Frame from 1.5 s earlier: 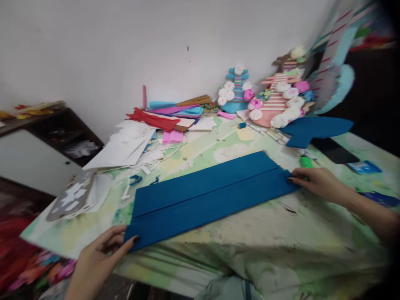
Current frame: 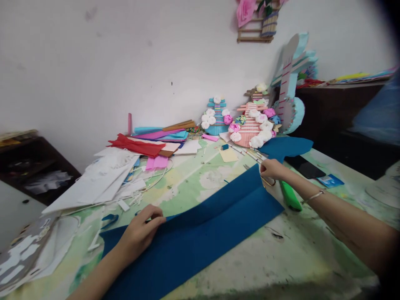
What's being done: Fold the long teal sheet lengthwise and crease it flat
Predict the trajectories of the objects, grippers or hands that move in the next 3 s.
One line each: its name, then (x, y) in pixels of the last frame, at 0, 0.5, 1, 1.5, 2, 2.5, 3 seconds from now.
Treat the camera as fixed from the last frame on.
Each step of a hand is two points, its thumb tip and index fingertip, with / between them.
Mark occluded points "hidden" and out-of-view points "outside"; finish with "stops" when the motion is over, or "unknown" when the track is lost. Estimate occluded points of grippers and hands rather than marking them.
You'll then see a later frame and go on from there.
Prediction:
long teal sheet: (197, 233) (208, 253) (210, 249) (210, 238) (196, 212) (200, 202) (190, 209)
small white foam scraps: hidden hidden (249, 190) (248, 189) (258, 152) hidden hidden
left hand: (157, 219)/(166, 222) (155, 235)/(164, 230) (180, 236)/(198, 219) (191, 216)/(197, 213) (197, 191)/(192, 193) (189, 184)/(185, 180) (149, 225)/(152, 213)
right hand: (257, 173)/(259, 171) (246, 206)/(229, 184) (254, 193)/(245, 190) (252, 187)/(249, 190) (253, 157)/(254, 154) (248, 182)/(245, 175) (248, 195)/(246, 188)

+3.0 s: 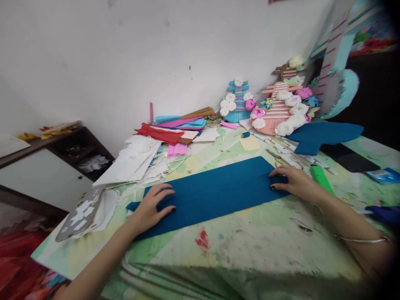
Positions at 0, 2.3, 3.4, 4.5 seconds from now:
long teal sheet: (209, 193) (204, 198) (220, 192) (213, 195)
left hand: (173, 203)/(175, 193) (152, 229)/(150, 218) (146, 234)/(144, 231) (143, 224)/(135, 234)
right hand: (270, 184)/(269, 178) (277, 186)/(273, 177) (287, 186)/(290, 183) (282, 182)/(285, 180)

